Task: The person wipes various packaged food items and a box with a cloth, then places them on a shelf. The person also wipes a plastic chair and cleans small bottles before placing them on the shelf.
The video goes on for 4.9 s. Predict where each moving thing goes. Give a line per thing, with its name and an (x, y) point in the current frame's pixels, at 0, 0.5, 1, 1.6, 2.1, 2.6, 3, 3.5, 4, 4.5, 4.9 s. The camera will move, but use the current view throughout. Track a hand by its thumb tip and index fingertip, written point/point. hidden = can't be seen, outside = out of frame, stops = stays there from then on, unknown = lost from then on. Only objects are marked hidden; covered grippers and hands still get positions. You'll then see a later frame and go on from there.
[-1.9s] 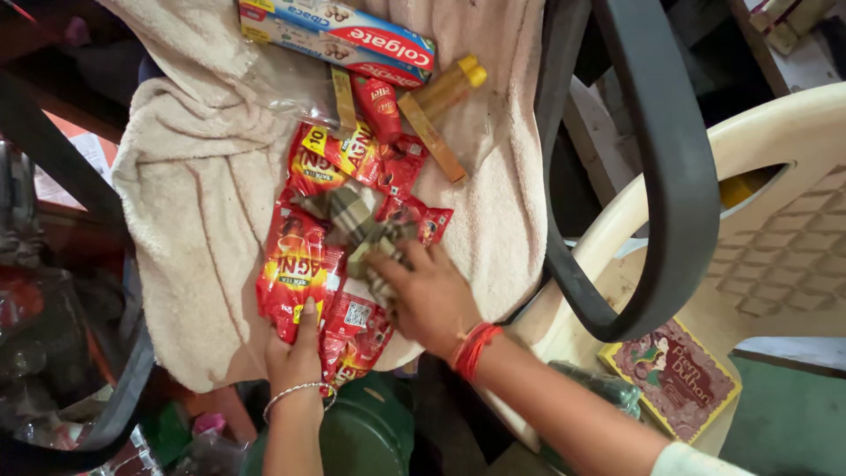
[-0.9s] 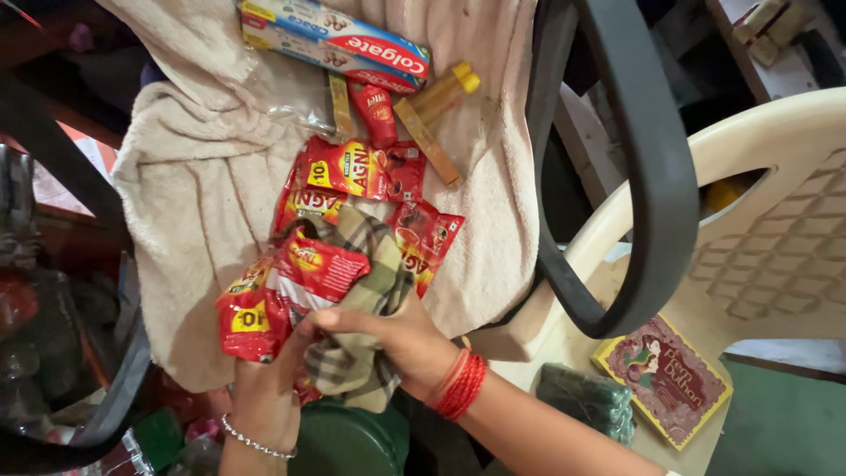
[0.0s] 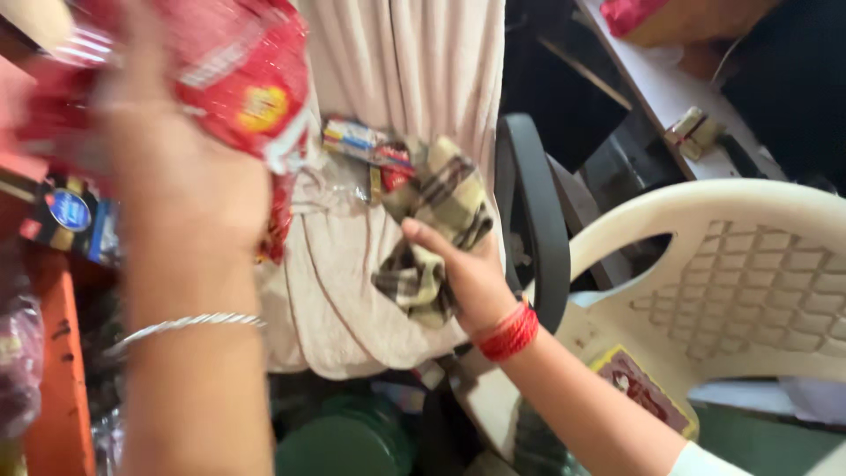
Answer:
strip of red Agni tea packets: (198, 79) (344, 276) (333, 262) (353, 255) (325, 289) (324, 289) (335, 260) (321, 280) (322, 284) (323, 264) (261, 223)
olive checked cloth: (434, 225) (412, 265) (393, 282) (339, 286) (333, 263) (333, 270) (353, 294) (352, 283) (344, 272) (355, 282) (321, 233)
left hand: (133, 22)/outside (331, 289)/(348, 286) (323, 278)/(310, 277) (311, 302)/(329, 299) (311, 303)/(332, 306) (310, 304)/(328, 306) (306, 303)/(324, 309) (308, 304)/(326, 307) (308, 304)/(327, 305) (301, 293)/(329, 274) (205, 208)/(249, 185)
right hand: (408, 231)/(419, 188) (392, 265)/(397, 240) (376, 289)/(383, 265) (357, 328)/(339, 288) (351, 296)/(336, 260) (351, 301)/(339, 261) (369, 332)/(353, 296) (365, 321)/(353, 282) (349, 296)/(343, 262) (370, 332)/(355, 289) (350, 262)/(336, 201)

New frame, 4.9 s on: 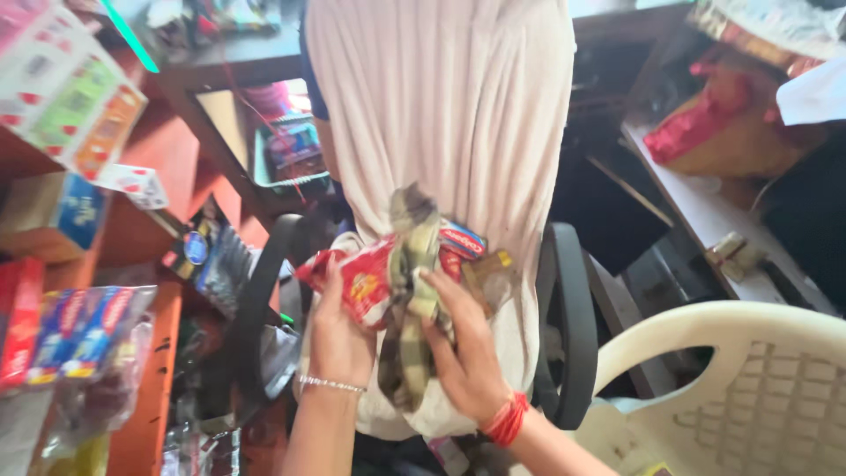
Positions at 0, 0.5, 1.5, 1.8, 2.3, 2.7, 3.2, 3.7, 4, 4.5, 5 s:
strip of red Agni tea packets: (364, 280) (364, 459) outside outside (185, 374) (192, 440) (142, 447) (187, 388) (213, 388) (254, 400) (225, 352)
olive checked cloth: (412, 294) (315, 261) (127, 358) (76, 370) (323, 330) (276, 332) (299, 363) (316, 320) (284, 232) (197, 207) (355, 286)
left hand: (331, 264)/(360, 251) (246, 242)/(316, 199) (33, 310)/(174, 244) outside/(131, 244) outside/(63, 218) outside/(48, 264) outside/(28, 282) (2, 275)/(110, 278) (128, 300)/(109, 247) (199, 252)/(185, 217) (159, 281)/(158, 241)
right hand: (429, 320)/(428, 272) (354, 302)/(341, 207) (153, 364)/(150, 265) (127, 404)/(106, 299) (348, 292)/(320, 236) (195, 386)/(207, 205) (188, 362)/(182, 188) (219, 286)/(176, 237) (182, 280)/(113, 241) (180, 295)/(10, 252) (266, 294)/(224, 216)

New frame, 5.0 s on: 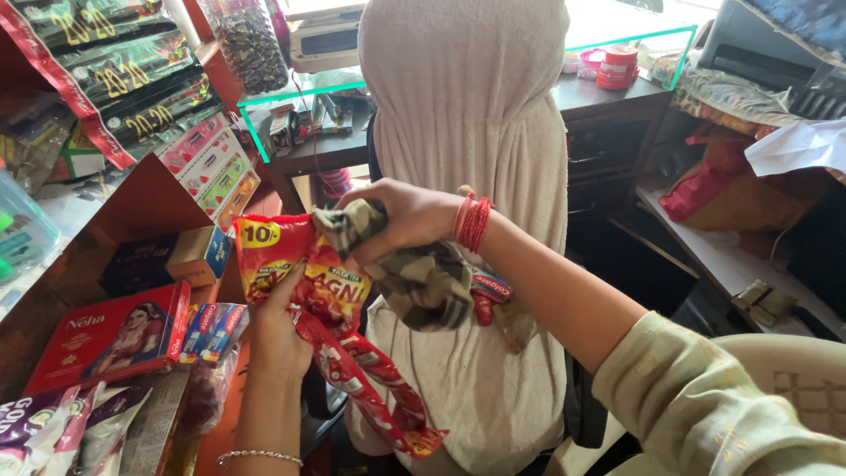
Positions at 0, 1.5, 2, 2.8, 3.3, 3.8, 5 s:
strip of red Agni tea packets: (330, 311) (302, 212) (319, 210) (328, 312) (349, 323) (325, 285) (365, 388)
olive checked cloth: (410, 267) (302, 262) (317, 253) (404, 266) (428, 297) (413, 269) (392, 252)
left hand: (297, 268)/(296, 248) (208, 227)/(255, 202) (243, 239)/(271, 200) (223, 244)/(273, 217) (258, 260)/(289, 244) (333, 335)/(327, 306) (253, 365)/(310, 331)
right hand: (362, 265)/(339, 227) (296, 313)/(284, 264) (300, 292)/(288, 248) (401, 223)/(390, 201) (354, 267)/(345, 229) (349, 217)/(337, 193) (346, 226)/(369, 210)

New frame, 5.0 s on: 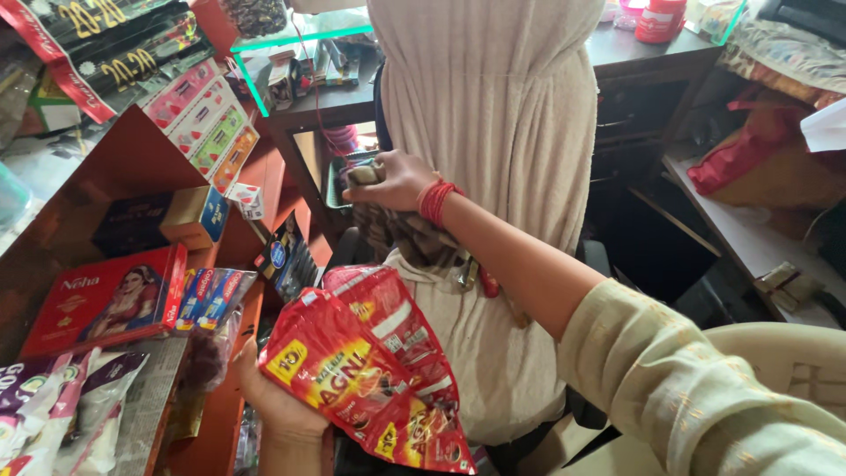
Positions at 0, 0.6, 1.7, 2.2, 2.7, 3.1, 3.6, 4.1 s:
strip of red Agni tea packets: (364, 370) (376, 395) (339, 340) (292, 345) (280, 365) (276, 367) (258, 322) (332, 376)
olive checked cloth: (397, 225) (365, 293) (405, 304) (381, 295) (326, 327) (350, 325) (387, 258) (458, 395)
left hand: (245, 345)/(307, 308) (217, 302)/(301, 266) (319, 334)/(300, 334) (239, 301)/(233, 311) (259, 259)/(263, 283) (232, 275)/(245, 308) (181, 256)/(198, 244) (212, 282)/(219, 277)
right hand: (346, 196)/(373, 177) (296, 357)/(288, 304) (355, 283)/(339, 240) (324, 271)/(324, 248) (273, 268)/(285, 249) (284, 278)/(264, 273) (381, 212)/(350, 223) (383, 311)/(346, 344)

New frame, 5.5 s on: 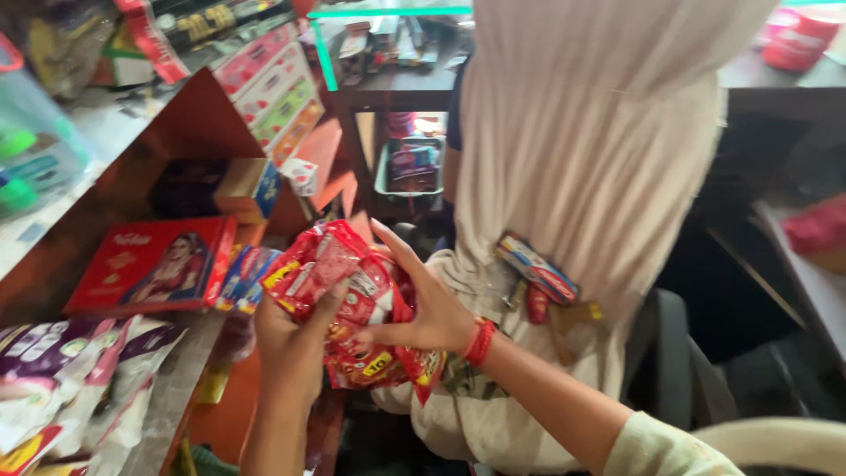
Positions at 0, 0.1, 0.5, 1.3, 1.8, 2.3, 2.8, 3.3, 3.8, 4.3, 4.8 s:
strip of red Agni tea packets: (346, 307) (348, 306) (320, 320) (204, 316) (184, 296) (175, 291) stops
olive checked cloth: (469, 377) (469, 377) (469, 377) (469, 377) (469, 377) (469, 377) (469, 377) (469, 377) (476, 352) (502, 317) (514, 322)
left hand: (340, 285)/(321, 254) (337, 282)/(326, 256) (283, 269)/(260, 254) (167, 283)/(125, 279) (187, 278)/(132, 275) (202, 286)/(132, 268) (289, 283)/(247, 252) (412, 297)/(394, 260) (436, 377)/(419, 331) (477, 339)/(473, 313) (490, 296)/(479, 296)
right hand: (362, 341)/(376, 222) (357, 340)/(364, 236) (326, 306)/(308, 244) (120, 272)/(106, 253) (190, 274)/(139, 246) (165, 270)/(131, 243) (276, 273)/(250, 243) (415, 295)/(401, 259) (460, 386)/(456, 358) (515, 340)/(507, 315) (523, 351)/(526, 328)

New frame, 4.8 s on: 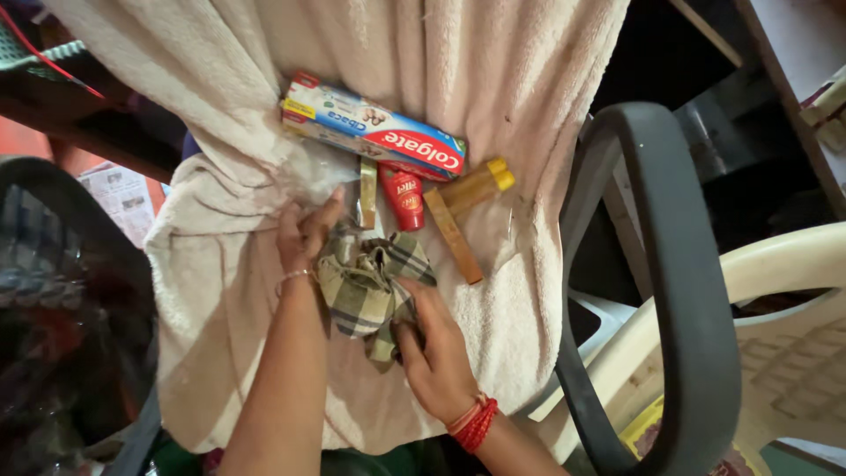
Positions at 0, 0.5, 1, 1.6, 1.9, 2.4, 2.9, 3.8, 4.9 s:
olive checked cloth: (370, 288) (382, 279) (313, 276) (313, 336) (193, 470) hidden hidden hidden hidden
clear plastic bag with slim gold items: (337, 188) (294, 296) (288, 333) (266, 362) outside hidden hidden hidden hidden
left hand: (335, 202)/(320, 205) (295, 326)/(291, 319) (305, 361)/(298, 351) (286, 362)/(286, 348) outside/(192, 461) unknown
right hand: (406, 327)/(398, 281) (403, 310)/(426, 251) (316, 302)/(287, 264) (327, 379)/(297, 345) (254, 475)/(208, 436) unknown

